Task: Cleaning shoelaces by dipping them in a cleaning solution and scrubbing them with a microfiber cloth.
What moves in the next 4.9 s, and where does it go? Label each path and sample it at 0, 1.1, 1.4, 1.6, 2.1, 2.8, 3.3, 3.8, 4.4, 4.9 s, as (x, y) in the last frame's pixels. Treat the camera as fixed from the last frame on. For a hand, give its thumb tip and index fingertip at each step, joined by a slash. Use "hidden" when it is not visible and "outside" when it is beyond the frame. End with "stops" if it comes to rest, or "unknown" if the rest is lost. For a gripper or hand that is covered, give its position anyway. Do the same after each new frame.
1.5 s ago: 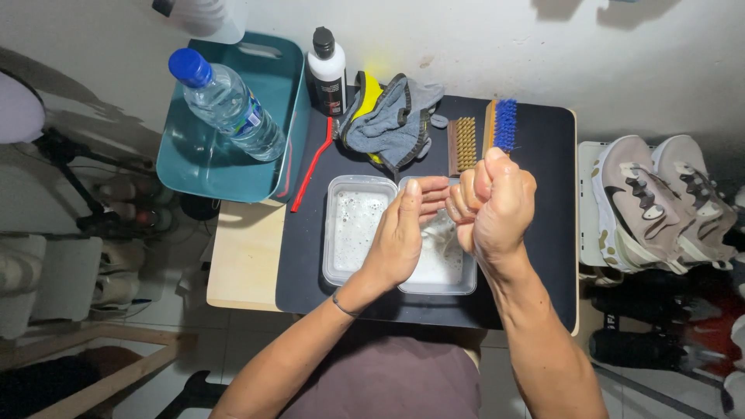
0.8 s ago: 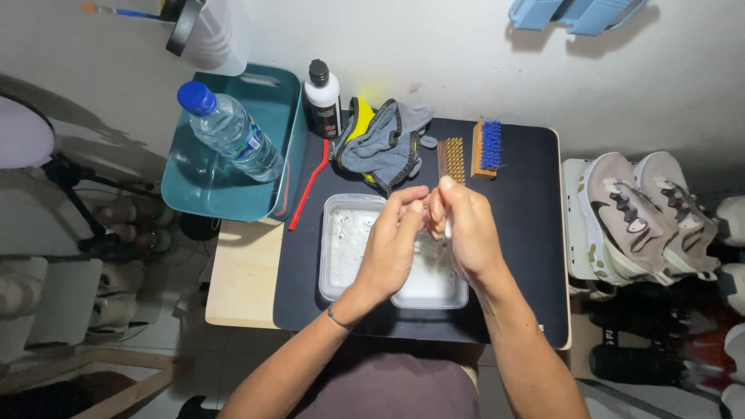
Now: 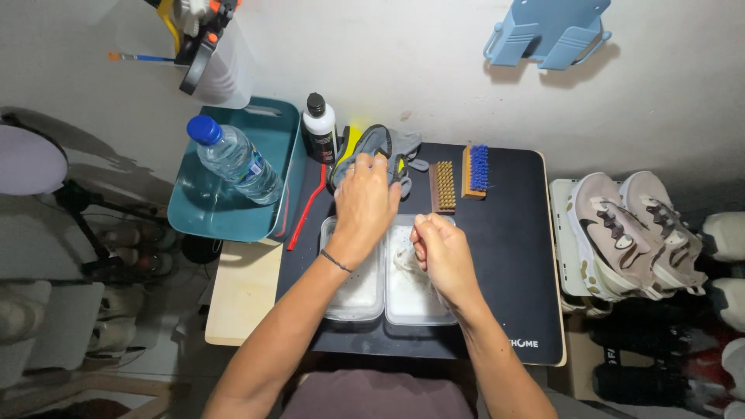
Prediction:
yellow and grey microfiber cloth: (375, 151) (397, 163) (396, 157) (398, 137) (404, 167) (363, 137) (354, 150) (374, 150) (405, 155) (431, 159)
white shoelace: hidden (453, 187) (451, 186) (466, 167) (471, 116) (415, 123) (395, 142) (370, 170) hidden hidden
left hand: (398, 189)/(385, 175) (373, 160)/(378, 160) (369, 155)/(376, 158) (349, 148)/(363, 145) (358, 134)/(384, 130) (364, 172)/(372, 168) (379, 142)/(383, 135) (359, 125)/(363, 122) (381, 121)/(391, 122) (426, 184)/(390, 104)
right hand: (418, 218)/(412, 243) (418, 174)/(414, 169) (415, 174)/(415, 168) (451, 133)/(442, 134) (452, 88)/(439, 86) (420, 125)/(439, 78) (401, 139)/(392, 114) (439, 146)/(440, 133) (437, 135)/(407, 136) (452, 135)/(434, 144)

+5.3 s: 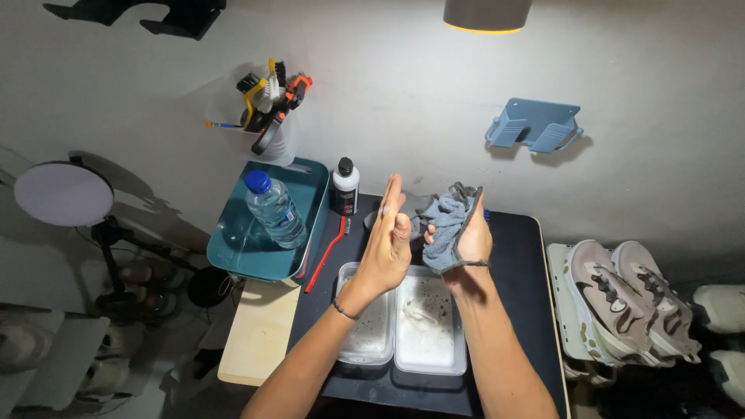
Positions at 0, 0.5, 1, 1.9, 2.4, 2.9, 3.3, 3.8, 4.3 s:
yellow and grey microfiber cloth: (448, 225) (440, 217) (421, 214) (418, 192) (396, 199) (396, 206) (390, 211) (404, 212) (409, 213)
white shoelace: hidden hidden hidden (402, 209) (398, 214) (409, 215) (424, 219) (469, 235) (507, 280)
left hand: (404, 215)/(399, 177) (401, 208)/(403, 180) (398, 196)/(414, 197) (380, 180)/(406, 193) (368, 190)/(399, 192) (378, 204)/(404, 197) (376, 207)/(389, 198) (394, 217)/(397, 200) (395, 223)/(397, 205)
right hand: (478, 186)/(451, 213) (475, 191)/(449, 186) (445, 211)/(446, 180) (463, 209)/(469, 191) (425, 217)/(422, 207) (408, 222)/(410, 213) (432, 218)/(440, 215) (470, 231)/(475, 227) (513, 278)/(517, 274)

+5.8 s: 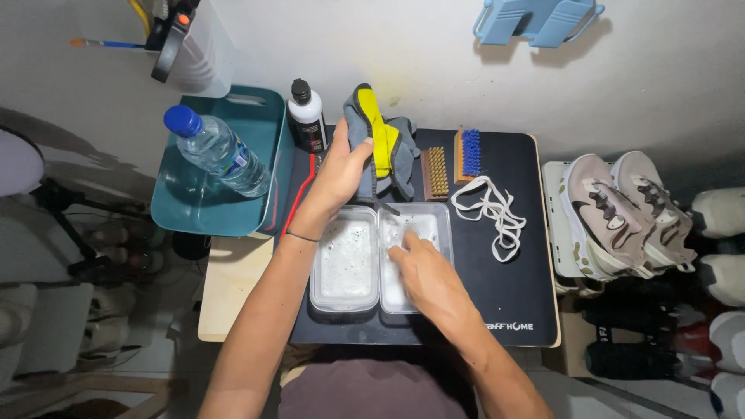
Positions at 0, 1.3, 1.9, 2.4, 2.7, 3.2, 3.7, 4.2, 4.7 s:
white shoelace: (402, 239) (405, 249) (404, 249) (423, 243) (427, 243) (427, 228) (409, 233) (417, 233) (420, 237)
left hand: (381, 138)/(352, 112) (372, 170)/(370, 135) (385, 214)/(399, 188) (410, 201)/(427, 193) (413, 190)/(441, 197) (401, 190)/(441, 212) (414, 205)/(433, 216) (421, 208)/(436, 223) (424, 212)/(437, 247)
right hand: (408, 271)/(394, 263) (423, 249)/(415, 231) (410, 263)/(404, 251) (432, 251)/(417, 233) (439, 251)/(417, 239) (424, 235)/(419, 225) (412, 249)/(405, 236) (440, 236)/(428, 242) (446, 224)/(434, 225)

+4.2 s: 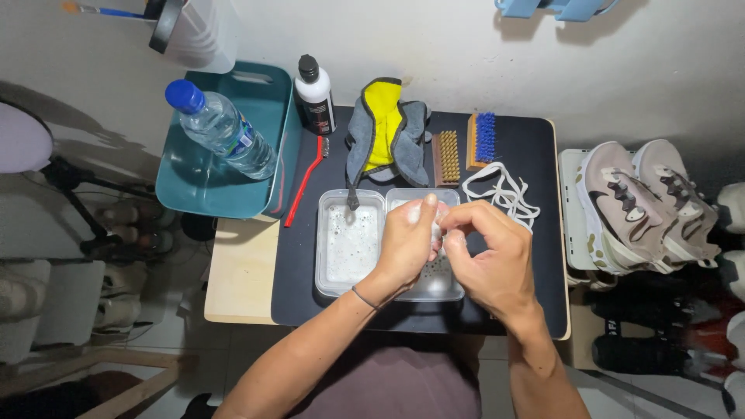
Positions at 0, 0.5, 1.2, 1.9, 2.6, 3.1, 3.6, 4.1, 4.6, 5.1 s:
white shoelace: (428, 221) (431, 225) hidden hidden hidden (422, 247) (421, 233) (425, 231) (437, 230) (451, 230)
left hand: (433, 196)/(448, 211) (436, 200)/(449, 236) (439, 199)/(442, 246) (428, 192)/(432, 241) (426, 190)/(425, 240) (427, 186)/(424, 227) (391, 181)/(450, 194) (372, 180)/(430, 192) (423, 197)/(431, 182) (407, 166)/(440, 180)
right hand: (454, 225)/(441, 231) (459, 213)/(447, 213) (464, 211)/(450, 205) (466, 213)/(457, 201) (463, 216)/(459, 197) (465, 214)/(462, 196) (425, 231)/(425, 196) (432, 226)/(419, 213) (446, 196)/(444, 232) (455, 194)/(437, 226)

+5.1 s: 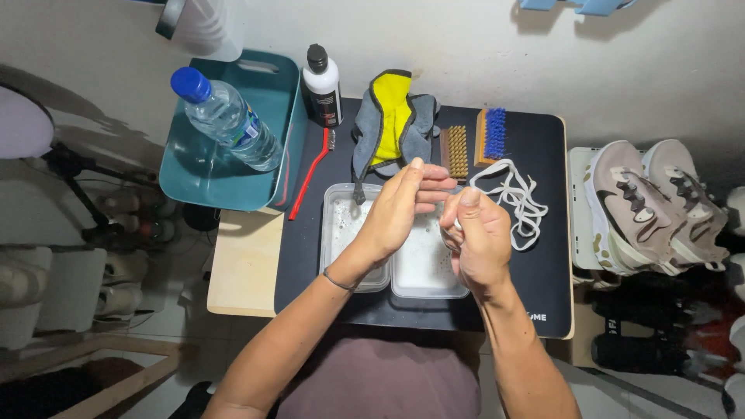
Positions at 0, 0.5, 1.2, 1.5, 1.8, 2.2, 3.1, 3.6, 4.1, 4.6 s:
yellow and grey microfiber cloth: (393, 121) (393, 121) (393, 121) (393, 121) (393, 121) (401, 118) (389, 122) (416, 112) (424, 113) (420, 129)
white shoelace: (459, 225) (457, 220) (466, 232) (471, 239) (448, 228) (446, 230) (454, 95) (429, 113) hidden hidden
left hand: (415, 159)/(448, 174) (419, 170)/(449, 184) (420, 170)/(446, 181) (417, 162)/(447, 174) (412, 167)/(416, 158) (387, 130)/(366, 114) (381, 103)/(411, 99) (403, 86)/(422, 68) (350, 50)/(397, 56) (361, 68)/(387, 86)
right hand: (464, 189)/(445, 221) (464, 171)/(462, 217) (453, 175)/(453, 220) (489, 175)/(476, 229) (443, 191)/(435, 205) (436, 193)/(428, 202) (445, 115)/(469, 78) (420, 122)/(431, 82) (503, 105)/(506, 79) (465, 105)/(440, 86)

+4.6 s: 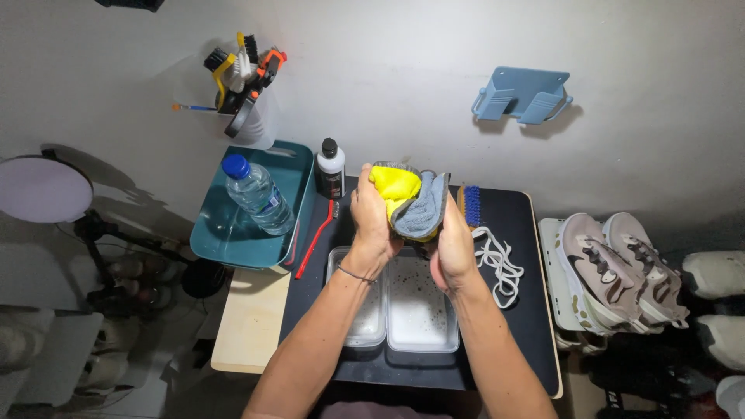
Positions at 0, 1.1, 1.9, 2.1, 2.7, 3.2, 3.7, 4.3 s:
yellow and grey microfiber cloth: (410, 201) (403, 192) (406, 193) (406, 201) (410, 196) (442, 213) (468, 229) (412, 214)
white shoelace: hidden hidden (401, 205) (438, 208) (499, 257) stops
left hand: (365, 158)/(383, 170) (357, 158)/(386, 157) (363, 176)/(403, 162) (361, 175)/(400, 162) (367, 175)/(400, 163) (410, 191)/(465, 189) (451, 216)/(484, 191) (432, 240)/(435, 221)
right hand: (441, 185)/(423, 171) (463, 197)/(476, 180) (408, 213)/(413, 201) (455, 221)/(461, 212) (512, 268)/(521, 255) (465, 181)/(474, 162) (498, 185)/(474, 200) (411, 223)/(399, 212)

